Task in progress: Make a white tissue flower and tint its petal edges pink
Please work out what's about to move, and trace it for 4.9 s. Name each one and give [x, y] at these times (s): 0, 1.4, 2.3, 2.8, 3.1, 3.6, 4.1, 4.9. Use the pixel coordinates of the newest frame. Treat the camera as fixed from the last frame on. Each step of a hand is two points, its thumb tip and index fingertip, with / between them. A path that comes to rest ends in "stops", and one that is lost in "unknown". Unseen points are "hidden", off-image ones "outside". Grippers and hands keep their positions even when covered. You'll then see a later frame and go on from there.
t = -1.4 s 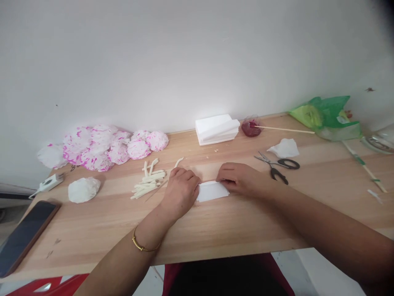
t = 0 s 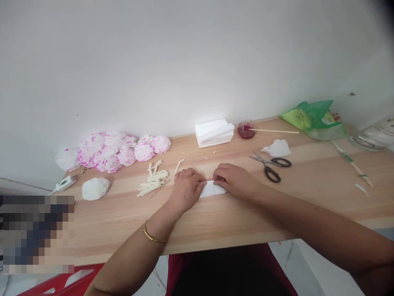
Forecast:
folded white tissue sheet: [212, 188] [211, 182] [206, 170] [206, 176] stops
left hand: [203, 182]/[205, 181] [209, 183]/[209, 184] [196, 176]/[200, 176] [196, 181]/[199, 183] [196, 181]/[197, 184] [194, 181]/[194, 185] [193, 181]/[199, 181] [206, 184]/[204, 178]
right hand: [215, 181]/[217, 183] [211, 183]/[212, 185] [217, 172]/[216, 174] [218, 177]/[218, 180] [217, 177]/[222, 178] [217, 177]/[222, 177] [220, 175]/[216, 176] [218, 177]/[218, 180]

